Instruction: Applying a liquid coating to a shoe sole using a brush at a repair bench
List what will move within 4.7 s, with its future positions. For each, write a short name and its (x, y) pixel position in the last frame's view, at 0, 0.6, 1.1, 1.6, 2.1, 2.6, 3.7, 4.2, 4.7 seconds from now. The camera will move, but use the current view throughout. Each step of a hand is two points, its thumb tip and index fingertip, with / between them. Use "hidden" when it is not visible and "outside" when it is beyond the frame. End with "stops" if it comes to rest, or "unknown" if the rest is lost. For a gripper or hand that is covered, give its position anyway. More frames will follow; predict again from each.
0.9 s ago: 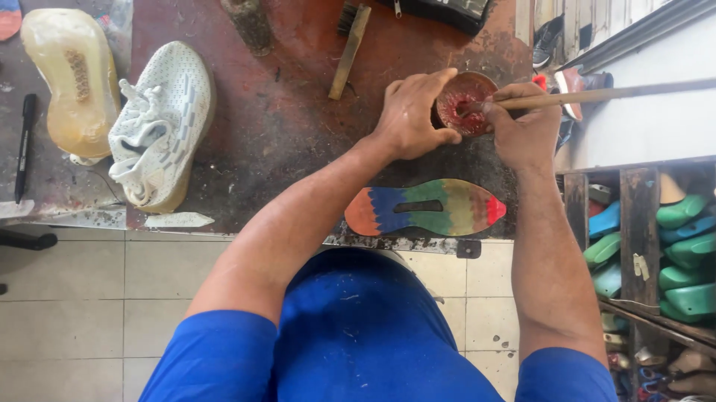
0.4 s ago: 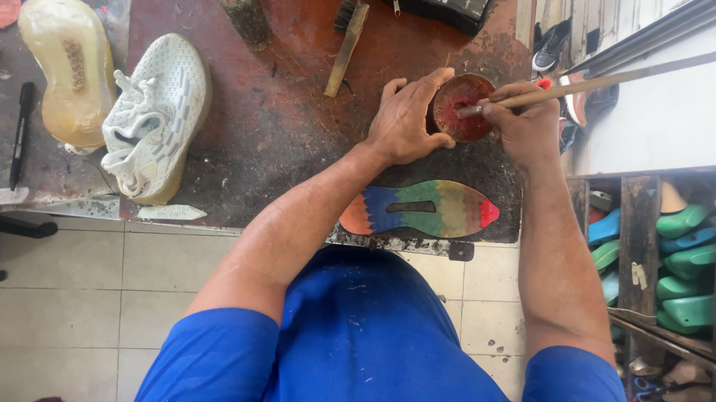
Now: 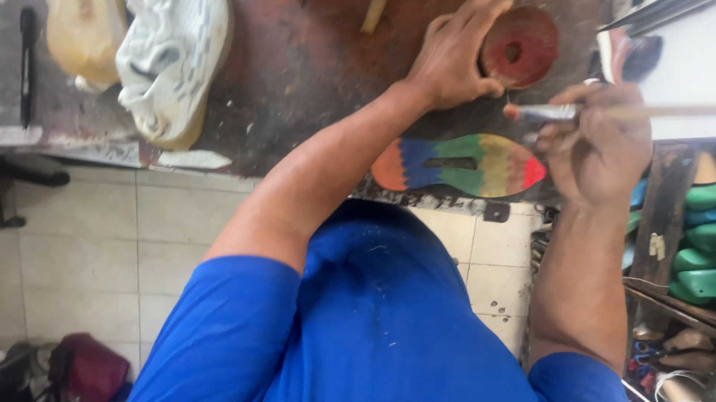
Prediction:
long wooden-handled paintbrush: (626, 112) (529, 194) (518, 184) (505, 230) (516, 299) (530, 284) (503, 231) (490, 210) (457, 330)
left hand: (498, 95)/(509, 7) (455, 58)/(469, 50) (341, 122)/(358, 99) (327, 151)/(339, 131) (334, 156)/(342, 135) (343, 160)/(349, 136) (333, 147)/(345, 134) stops
right hand: (580, 111)/(581, 108) (426, 149)/(437, 152) (432, 169)/(436, 168) (405, 191)/(405, 199) (442, 207)/(439, 214) (431, 193)/(431, 193) (401, 169)/(409, 178) (374, 156)/(385, 166) (371, 199)/(377, 208)

